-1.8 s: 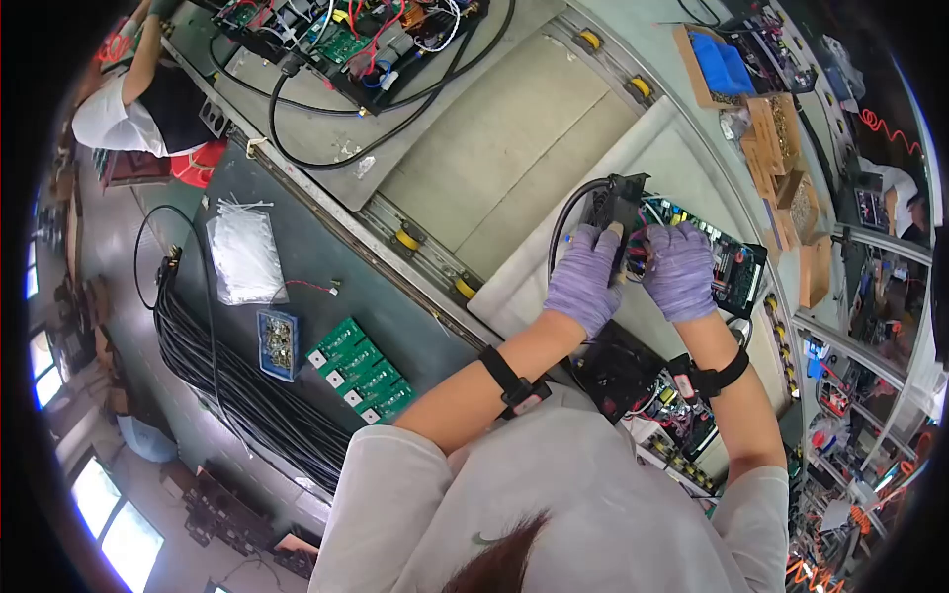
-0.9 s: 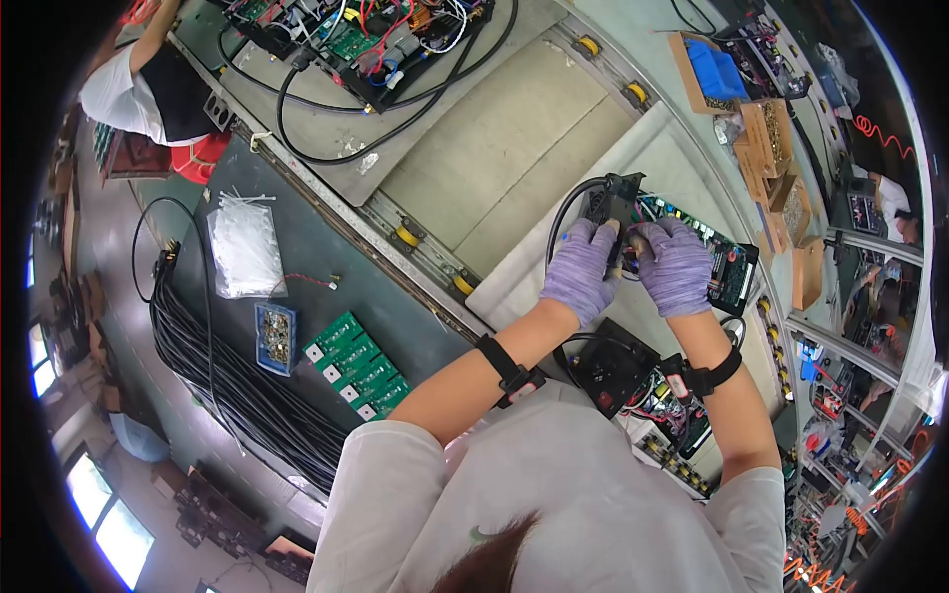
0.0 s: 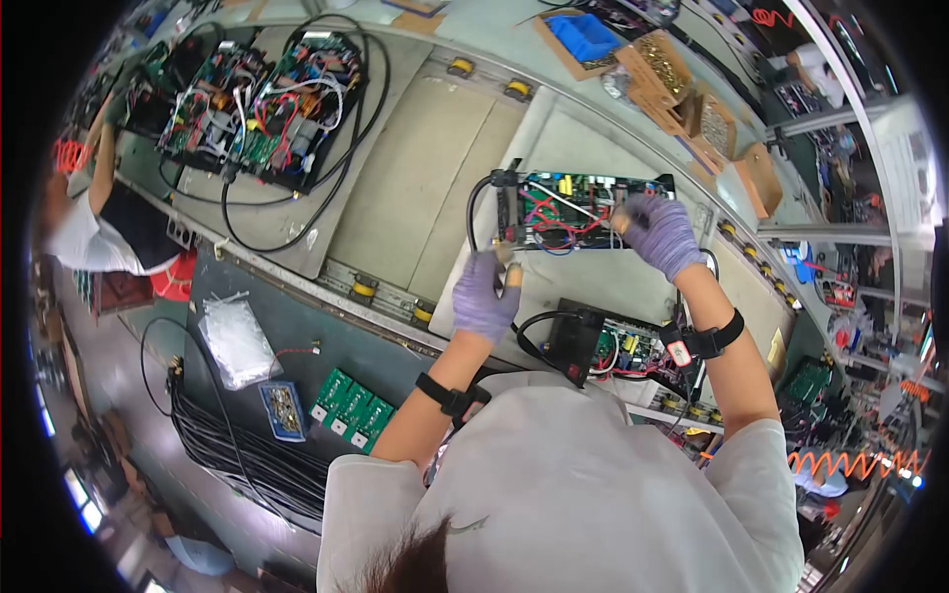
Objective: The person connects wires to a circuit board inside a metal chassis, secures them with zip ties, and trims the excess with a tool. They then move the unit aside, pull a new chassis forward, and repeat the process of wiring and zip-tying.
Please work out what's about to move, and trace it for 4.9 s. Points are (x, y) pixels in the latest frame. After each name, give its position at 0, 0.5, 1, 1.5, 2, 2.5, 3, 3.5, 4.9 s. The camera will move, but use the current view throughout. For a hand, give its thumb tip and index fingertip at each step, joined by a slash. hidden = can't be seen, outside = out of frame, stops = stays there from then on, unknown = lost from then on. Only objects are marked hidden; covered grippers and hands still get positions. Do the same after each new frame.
left hand: (523, 280)/(508, 249) (563, 287)/(551, 257) (554, 269)/(550, 267) (565, 248)/(565, 237) (555, 262)/(542, 248) (547, 228)/(531, 228) (535, 226)/(539, 198) (532, 224)/(532, 205) (532, 224)/(529, 200)
right hand: (615, 224)/(619, 216) (591, 266)/(596, 254) (609, 255)/(613, 243) (576, 225)/(580, 222) (576, 197)/(575, 195) (563, 239)/(558, 221) (574, 220)/(569, 208) stops

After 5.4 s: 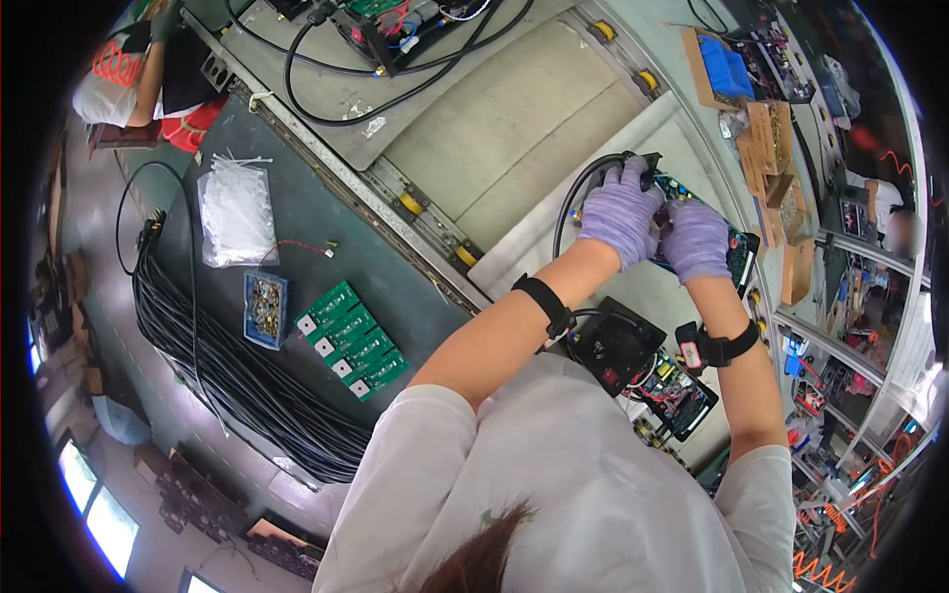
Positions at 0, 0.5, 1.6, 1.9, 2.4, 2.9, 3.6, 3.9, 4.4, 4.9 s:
left hand: (645, 222)/(652, 198) (659, 222)/(659, 207) (648, 218)/(660, 175) (643, 217)/(647, 165) (643, 219)/(647, 165) (642, 215)/(645, 164) (643, 213)/(645, 163) (641, 213)/(643, 162) (642, 217)/(644, 164) (639, 263)/(641, 190)

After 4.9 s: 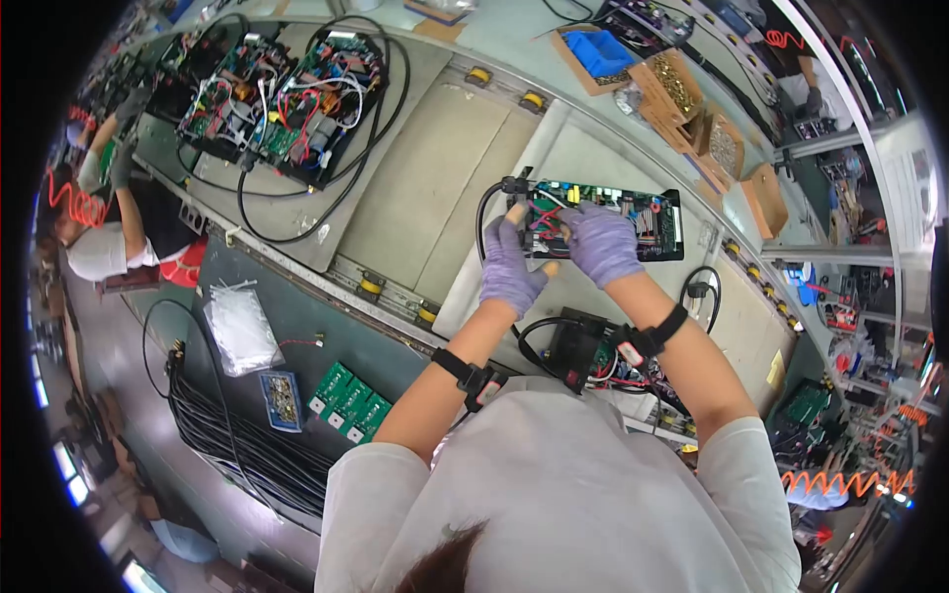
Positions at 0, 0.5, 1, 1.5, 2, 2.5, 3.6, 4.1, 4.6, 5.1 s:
left hand: (550, 266)/(516, 205) (549, 272)/(531, 226) (557, 270)/(561, 274) (544, 259)/(559, 264) (539, 273)/(534, 262) (539, 264)/(502, 237) (535, 260)/(509, 224) (536, 275)/(515, 226) (558, 235)/(548, 223) (553, 250)/(549, 240)
right hand: (570, 229)/(567, 218) (566, 235)/(567, 223) (583, 258)/(567, 251) (574, 262)/(558, 253) (573, 264)/(554, 255) (562, 254)/(561, 247) (556, 250)/(554, 232) (557, 254)/(550, 236) (596, 251)/(597, 240) (593, 241)/(596, 225)

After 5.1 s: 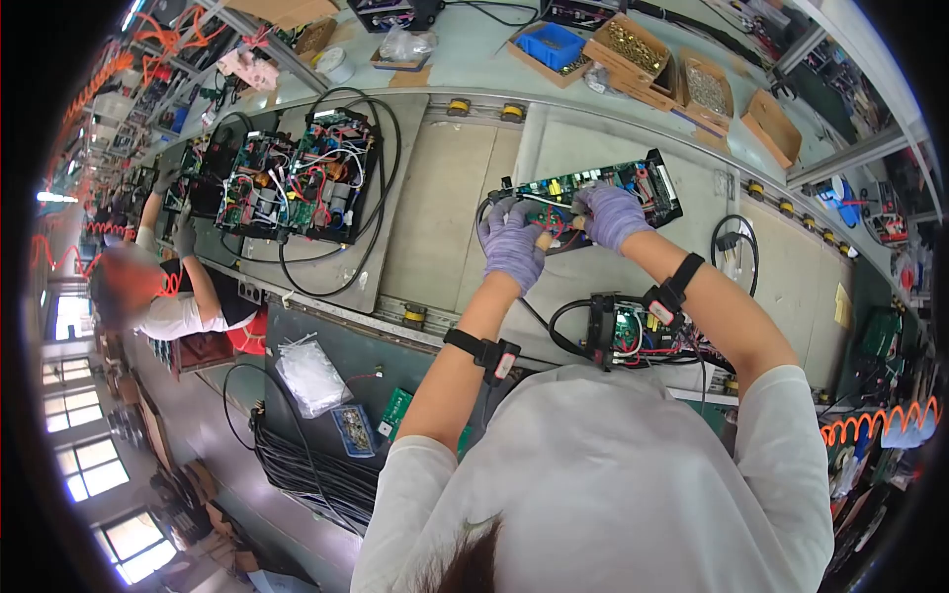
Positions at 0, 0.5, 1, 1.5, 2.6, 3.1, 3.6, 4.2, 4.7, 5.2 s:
open black metal chassis with circuit boards, wires and power cord: (589, 203) (588, 202) (591, 199) (597, 201) (597, 202) (595, 202) (595, 203) (590, 207) (587, 206) (599, 232)
left hand: (545, 242)/(540, 234) (550, 242)/(538, 226) (543, 240)/(536, 233) (541, 253)/(512, 215) (534, 251)/(481, 209) (532, 250)/(482, 210) (535, 253)/(516, 231) (525, 261)/(510, 241) (521, 270)/(506, 236) (526, 283)/(526, 273)
right hand: (582, 223)/(582, 208) (566, 228)/(551, 218) (567, 228)/(548, 217) (552, 221)/(548, 208) (551, 231)/(541, 217) (548, 224)/(545, 216) (554, 234)/(549, 225) (546, 224)/(545, 216) (546, 232)/(548, 228) (558, 229)/(547, 219)

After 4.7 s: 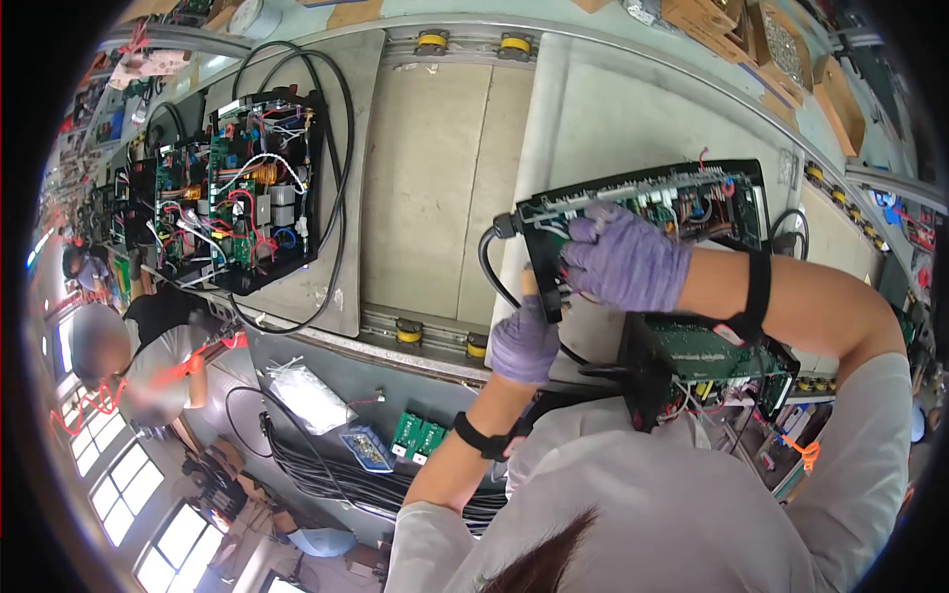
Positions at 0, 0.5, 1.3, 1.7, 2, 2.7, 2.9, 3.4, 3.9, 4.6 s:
left hand: (546, 313)/(525, 273) (552, 324)/(548, 299) (557, 319)/(535, 270) (565, 308)/(514, 260) (571, 304)/(557, 276) (612, 270)/(612, 275) (596, 247)/(603, 260) (628, 314)/(624, 292) (637, 355)/(620, 286) (618, 360)/(607, 331)
right hand: (589, 284)/(591, 274) (607, 282)/(591, 266) (599, 286)/(579, 264) (616, 280)/(598, 271) (700, 273)/(695, 246) (644, 293)/(657, 263) (642, 276)/(649, 250) (638, 258)/(639, 234) (605, 258)/(609, 214) (575, 286)/(571, 263)

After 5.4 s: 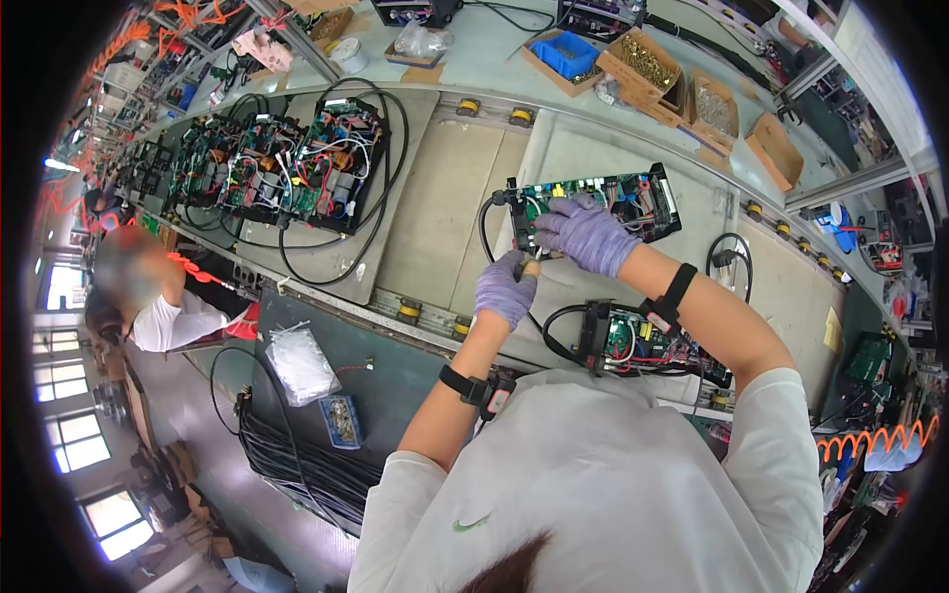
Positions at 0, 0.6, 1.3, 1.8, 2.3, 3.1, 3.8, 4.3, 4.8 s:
left hand: (534, 267)/(527, 261) (535, 256)/(529, 257) (539, 254)/(498, 233) (538, 249)/(507, 230) (535, 256)/(506, 228) (540, 231)/(528, 220) (541, 258)/(501, 229) (532, 254)/(505, 222) (530, 254)/(503, 222)
right hand: (562, 246)/(543, 239) (559, 242)/(549, 236) (562, 241)/(551, 232) (560, 243)/(550, 232) (556, 244)/(548, 235) (549, 230)/(542, 216) (557, 239)/(550, 229) stops

